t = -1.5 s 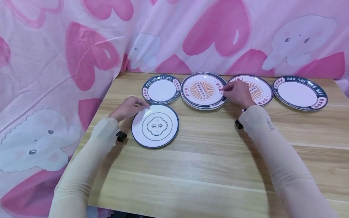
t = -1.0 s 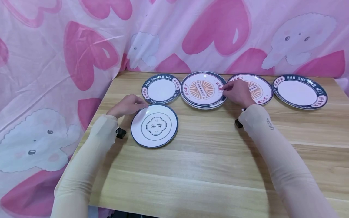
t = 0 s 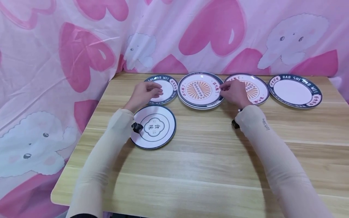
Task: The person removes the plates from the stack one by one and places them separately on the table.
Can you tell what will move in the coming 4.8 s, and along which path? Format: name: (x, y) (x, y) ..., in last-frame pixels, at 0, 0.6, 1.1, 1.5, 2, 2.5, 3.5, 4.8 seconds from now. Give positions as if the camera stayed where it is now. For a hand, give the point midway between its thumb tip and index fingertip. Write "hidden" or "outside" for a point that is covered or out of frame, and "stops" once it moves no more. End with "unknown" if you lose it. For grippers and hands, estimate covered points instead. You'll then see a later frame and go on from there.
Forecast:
white plate with orange sunburst: (200, 90) (200, 90) (200, 90) (200, 90) (200, 90) (201, 90) (205, 89) (210, 89)
left hand: (161, 87) (177, 89) (180, 90) (181, 90) stops
right hand: (221, 90) (223, 89) (223, 88) (223, 89) (223, 90) (224, 89) (228, 86) (231, 86)

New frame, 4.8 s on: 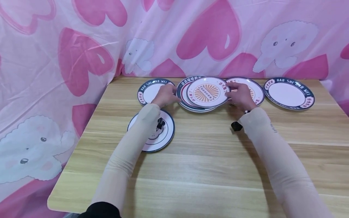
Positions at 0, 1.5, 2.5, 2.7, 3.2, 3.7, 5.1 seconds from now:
white plate with orange sunburst: (208, 92) (206, 113) (206, 133) (206, 136) (204, 137) (200, 137) (200, 137)
right hand: (228, 89) (221, 101) (219, 116) (218, 119) (216, 119) (213, 121) (214, 115)

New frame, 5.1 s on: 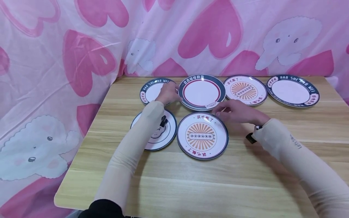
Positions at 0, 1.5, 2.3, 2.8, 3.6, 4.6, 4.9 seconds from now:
large teal-rimmed plate with red ring: (202, 92) (201, 92) (205, 92) (209, 93) (218, 97) (240, 112) (250, 120)
right hand: (216, 114) (226, 89) (227, 91) (232, 90) (243, 92) (267, 104) (277, 111)

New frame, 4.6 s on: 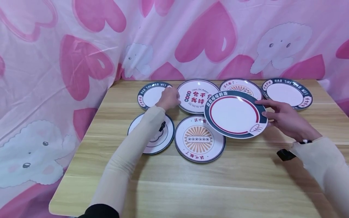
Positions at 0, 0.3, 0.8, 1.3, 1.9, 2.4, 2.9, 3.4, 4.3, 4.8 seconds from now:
large teal-rimmed plate with red ring: (236, 114) (246, 122) (256, 130) (261, 136) (260, 137) (258, 136) stops
right hand: (262, 106) (271, 113) (283, 119) (286, 125) (285, 127) (280, 127) (277, 123) (277, 120) (239, 99) (227, 92)

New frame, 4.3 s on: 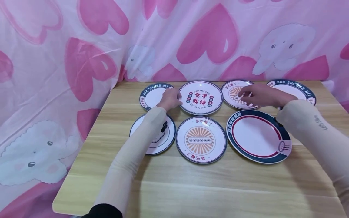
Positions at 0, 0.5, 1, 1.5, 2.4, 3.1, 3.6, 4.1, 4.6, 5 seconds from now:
white plate with red Chinese characters: (200, 97) (200, 97) (200, 97) (200, 97) (200, 97) (203, 98) (204, 98) (206, 99) (208, 99) (212, 96)
right hand: (241, 100) (229, 94) (222, 97) (221, 97) (221, 98) (222, 98) (224, 97) (227, 93) (228, 92) (233, 90)

